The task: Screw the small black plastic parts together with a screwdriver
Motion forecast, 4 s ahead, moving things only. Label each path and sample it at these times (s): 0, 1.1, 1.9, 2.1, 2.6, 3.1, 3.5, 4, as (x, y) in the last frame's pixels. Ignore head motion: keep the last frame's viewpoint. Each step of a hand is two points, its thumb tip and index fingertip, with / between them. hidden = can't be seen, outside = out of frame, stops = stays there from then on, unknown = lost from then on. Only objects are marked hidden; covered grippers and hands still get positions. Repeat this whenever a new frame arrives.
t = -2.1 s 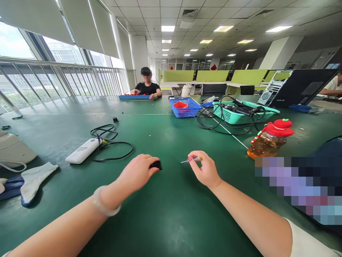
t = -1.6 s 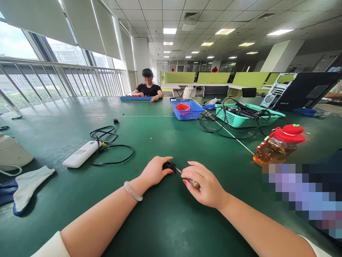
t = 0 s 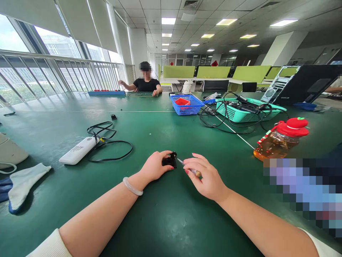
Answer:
small screwdriver: (189, 168) (190, 168) (184, 172) (184, 173) (184, 167) (185, 164) (197, 154) (194, 157)
left hand: (172, 168)/(173, 153) (173, 170)/(175, 155) (173, 170)/(175, 156) (172, 169)/(176, 157) (173, 170)/(175, 157) (174, 164)/(178, 156) (163, 157)/(167, 154) (175, 166)/(177, 154)
right hand: (189, 168)/(185, 170) (189, 167)/(186, 169) (183, 173)/(180, 174) (182, 173)/(178, 175) (184, 167)/(181, 168) (185, 163)/(182, 163) (198, 153)/(195, 153) (195, 155)/(192, 156)

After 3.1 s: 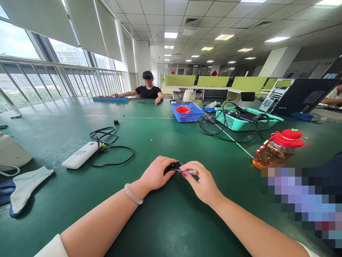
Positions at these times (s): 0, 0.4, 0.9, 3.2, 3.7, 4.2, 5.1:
small screwdriver: (185, 171) (197, 162) (194, 164) (197, 167) stops
small black plastic assembly: (173, 167) (171, 168) (174, 168) hidden hidden (61, 197) (61, 199)
left hand: (175, 171)/(178, 163) (163, 163)/(167, 161) (176, 173)/(178, 161) unknown
right hand: (185, 170)/(182, 171) (198, 161)/(195, 161) (195, 163)/(192, 163) (200, 160)/(197, 162) stops

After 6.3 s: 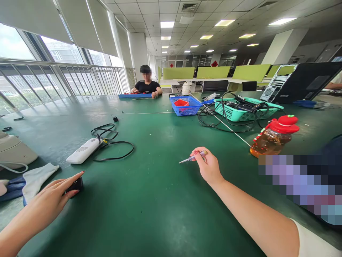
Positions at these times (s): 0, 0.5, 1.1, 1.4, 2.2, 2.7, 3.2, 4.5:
small screwdriver: (193, 158) (193, 158) (193, 158) (193, 158) (189, 170) (185, 172) (179, 180) (190, 159)
small black plastic assembly: (75, 186) (74, 188) (73, 186) (72, 187) (173, 162) stops
left hand: (76, 187)/(82, 172) (76, 189)/(83, 177) (75, 186)/(80, 172) (73, 185)/(75, 179) (173, 163)/(176, 154) (174, 166)/(174, 155) stops
right hand: (194, 151)/(192, 154) (194, 151)/(193, 155) (194, 152)/(192, 155) (194, 152)/(193, 155) (184, 171)/(181, 171) (185, 175)/(179, 173) (179, 184)/(176, 185) (189, 158)/(187, 160)

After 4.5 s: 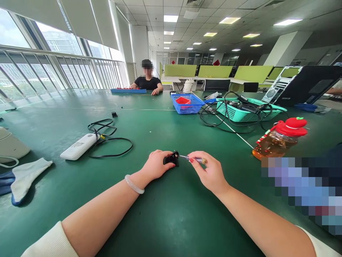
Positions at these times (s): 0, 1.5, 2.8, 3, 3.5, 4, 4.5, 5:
small screwdriver: (192, 159) (190, 166) (195, 153) (195, 153) (192, 156) (196, 153) (186, 155) (189, 158)
small black plastic assembly: (172, 159) (172, 159) (172, 159) (172, 159) (167, 158) (170, 161) (159, 172) (91, 178)
left hand: (174, 164)/(174, 154) (174, 168)/(176, 155) (163, 154)/(168, 149) (162, 155)/(167, 154) (169, 161)/(170, 152) (175, 164)/(174, 160) (161, 175)/(162, 173) (94, 180)/(98, 176)
right hand: (192, 158)/(189, 160) (189, 166)/(186, 167) (196, 155)/(193, 154) (195, 153)/(192, 153) (193, 156)/(190, 156) (197, 153)/(193, 153) (185, 160)/(180, 162) (188, 161)/(183, 161)

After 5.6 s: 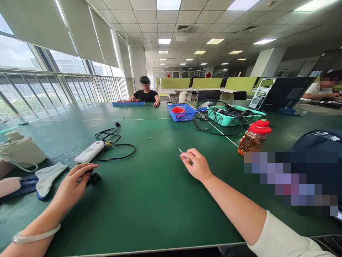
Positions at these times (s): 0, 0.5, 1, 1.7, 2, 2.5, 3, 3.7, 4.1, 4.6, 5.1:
left hand: (89, 171)/(96, 166) (92, 173)/(93, 169) (89, 172)/(93, 169) (89, 169)/(92, 167) (92, 173)/(96, 169) (89, 174)/(96, 168) (96, 176)/(98, 174) (95, 176)/(96, 172) unknown

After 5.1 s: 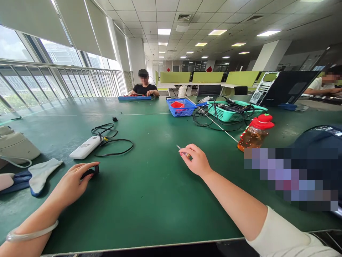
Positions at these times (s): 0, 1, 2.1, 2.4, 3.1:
small screwdriver: (184, 152) (184, 151) (175, 170) stops
small black plastic assembly: (91, 171) (92, 174) (166, 156) stops
left hand: (92, 171)/(98, 163) (93, 174)/(95, 167) (167, 158)/(169, 149) stops
right hand: (182, 153)/(180, 154) (182, 153)/(179, 153) (170, 173)/(175, 177) stops

